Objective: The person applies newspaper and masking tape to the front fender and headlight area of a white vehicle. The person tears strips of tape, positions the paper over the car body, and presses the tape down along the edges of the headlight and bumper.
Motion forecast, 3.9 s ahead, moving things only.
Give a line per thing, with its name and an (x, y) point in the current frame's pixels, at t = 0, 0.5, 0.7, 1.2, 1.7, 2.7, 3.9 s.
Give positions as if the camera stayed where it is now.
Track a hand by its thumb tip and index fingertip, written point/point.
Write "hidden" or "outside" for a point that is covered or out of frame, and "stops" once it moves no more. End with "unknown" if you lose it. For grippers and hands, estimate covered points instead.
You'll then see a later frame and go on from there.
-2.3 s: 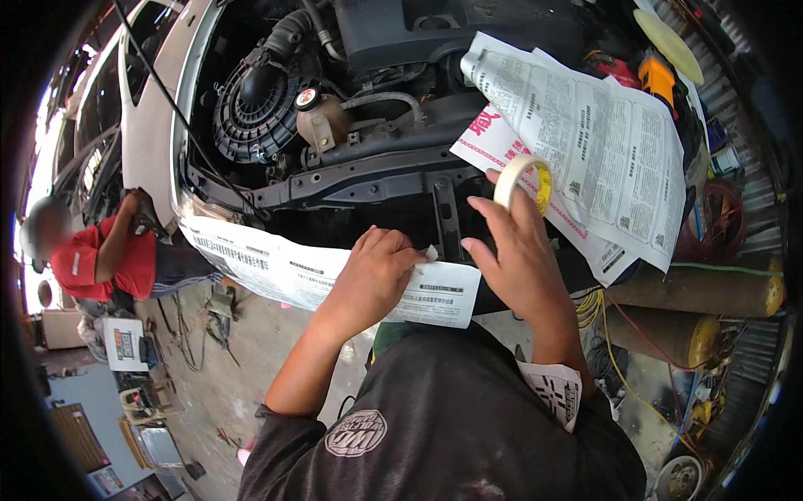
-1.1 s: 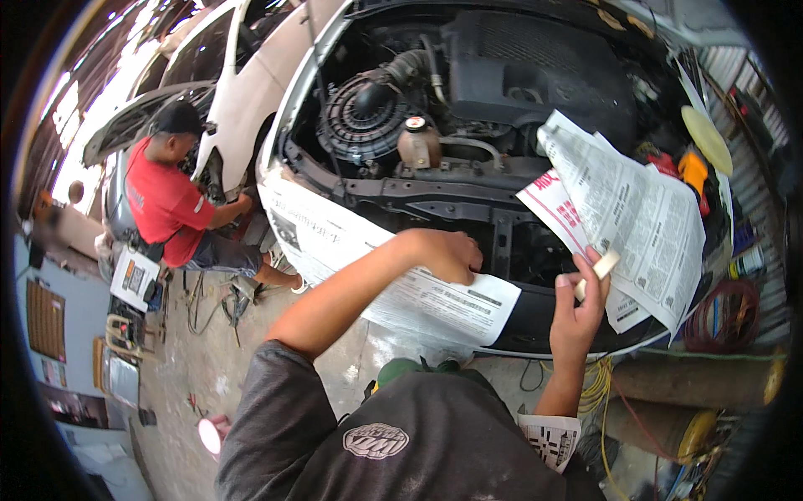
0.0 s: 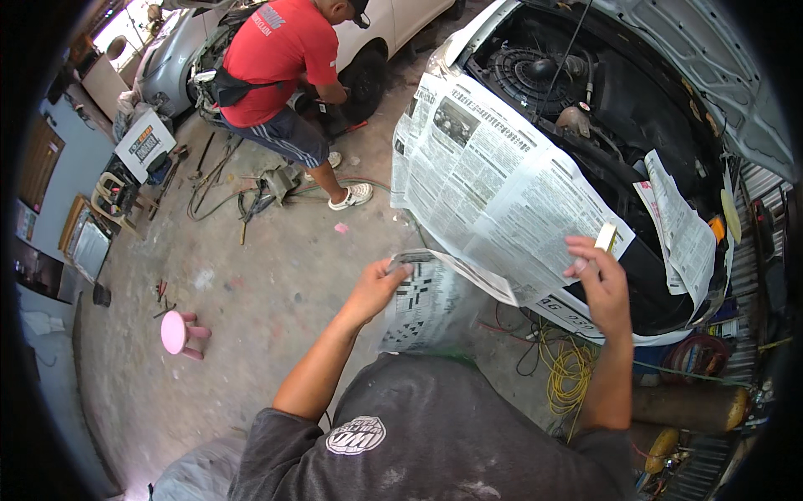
masking tape roll: (605, 240) (467, 272) (469, 269) (511, 251) (459, 276) (448, 280) (535, 268)
newspaper sheet with crossword: (433, 294) (409, 270) (436, 280) (429, 304) (413, 282) (411, 283) (454, 255)
left hand: (412, 268)/(418, 274) (405, 296)/(410, 281) (405, 306)/(411, 297) (392, 279)/(398, 286) (418, 300)/(422, 279) (408, 305)/(411, 288) (311, 250)/(317, 249)
right hand: (579, 262)/(570, 252) (429, 286)/(441, 256) (430, 298)/(435, 284) (474, 267)/(473, 258) (421, 308)/(430, 279) (414, 312)/(418, 287) (522, 274)/(525, 270)

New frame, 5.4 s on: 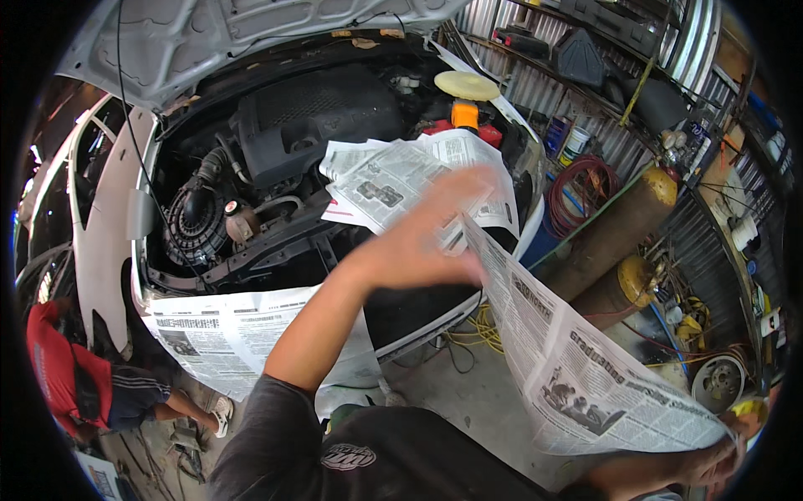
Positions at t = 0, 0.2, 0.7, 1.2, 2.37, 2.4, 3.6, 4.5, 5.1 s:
masking tape roll: hidden hidden hidden (471, 451) (226, 414) (223, 407) (159, 267) (160, 266) (160, 255)
newspaper sheet with crossword: (577, 369) (612, 386) (552, 448) hidden (193, 455) (191, 450) (159, 319) (155, 324) (153, 324)
left hand: (463, 249)/(471, 176) (539, 347)/(575, 291) (448, 396)/(459, 380) (156, 490)/outside (202, 474)/(194, 467) (197, 468)/(190, 462) (152, 317)/(155, 314) (149, 308)/(148, 307) (149, 308)/(147, 305)

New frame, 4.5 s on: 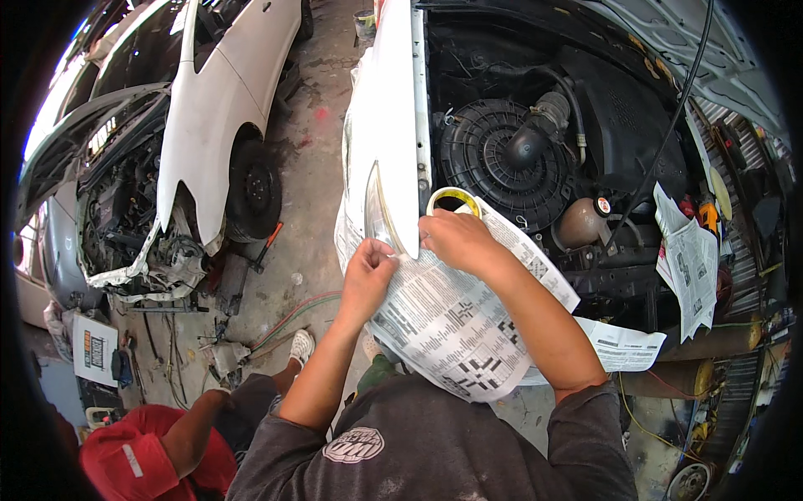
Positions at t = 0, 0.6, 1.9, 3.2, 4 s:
masking tape roll: (453, 207) (462, 192) (606, 237) (513, 423) (509, 438)
newspaper sheet with crossword: (458, 316) (449, 314) (463, 272) (472, 306) (472, 306)
left hand: (396, 260)/(392, 257) (388, 256)/(385, 250) (378, 272)/(380, 252) (490, 434)/(499, 423) (479, 438)/(481, 432)
right hand: (425, 245)/(430, 239) (433, 229)/(438, 221) (560, 247)/(564, 226) (494, 445)/(501, 434) (490, 461)/(497, 451)

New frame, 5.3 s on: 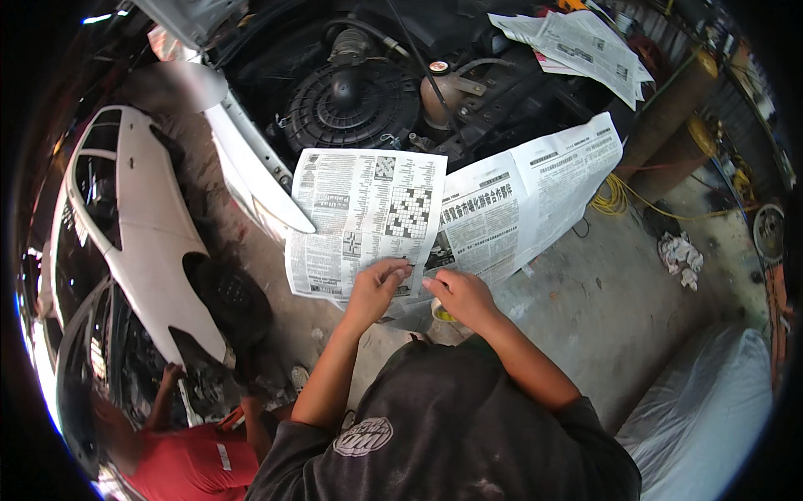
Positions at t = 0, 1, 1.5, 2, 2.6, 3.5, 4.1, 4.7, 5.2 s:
masking tape roll: (445, 309) (461, 281) (500, 244) (504, 228) (518, 197) (529, 220) (536, 234) (527, 225) (524, 222)
newspaper sheet with crossword: (366, 223) (368, 220) (368, 220) (368, 220) (368, 220) (352, 235) (341, 222) (357, 228) (357, 228)
left hand: (400, 273)/(406, 266) (423, 287)/(427, 280) (477, 270)/(477, 255) (483, 259)/(480, 253) (492, 218)/(490, 216) (400, 169)/(394, 149) (440, 159)/(441, 143) (517, 251)/(516, 238) (506, 253)/(504, 241)
right hand: (429, 282)/(442, 289) (460, 298)/(461, 284) (495, 279)/(493, 257) (505, 264)/(501, 244) (521, 230)/(511, 205) unknown

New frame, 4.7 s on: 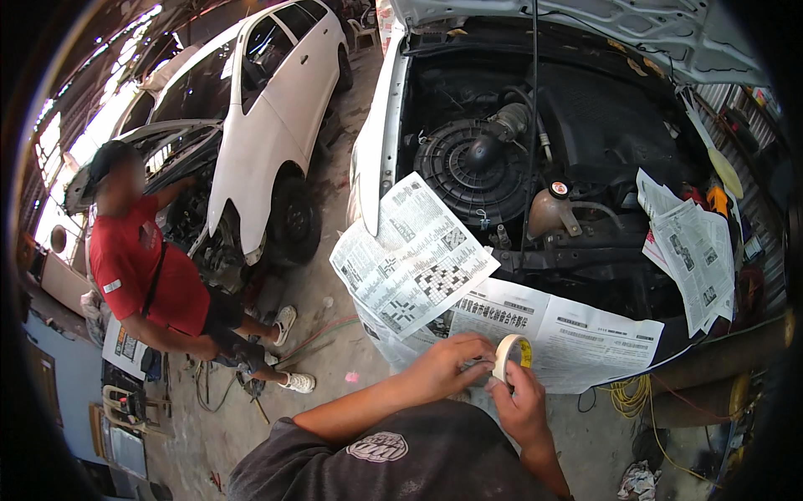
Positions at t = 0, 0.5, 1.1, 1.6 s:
masking tape roll: (512, 358) (511, 354) (498, 316) (441, 206)
left hand: (485, 369)/(492, 359) (478, 364)/(483, 354) (478, 343)/(474, 316) (402, 252)/(404, 238)
right hand: (491, 386)/(499, 369) (486, 379)/(494, 360) (486, 348)/(491, 320) (422, 235)/(427, 224)

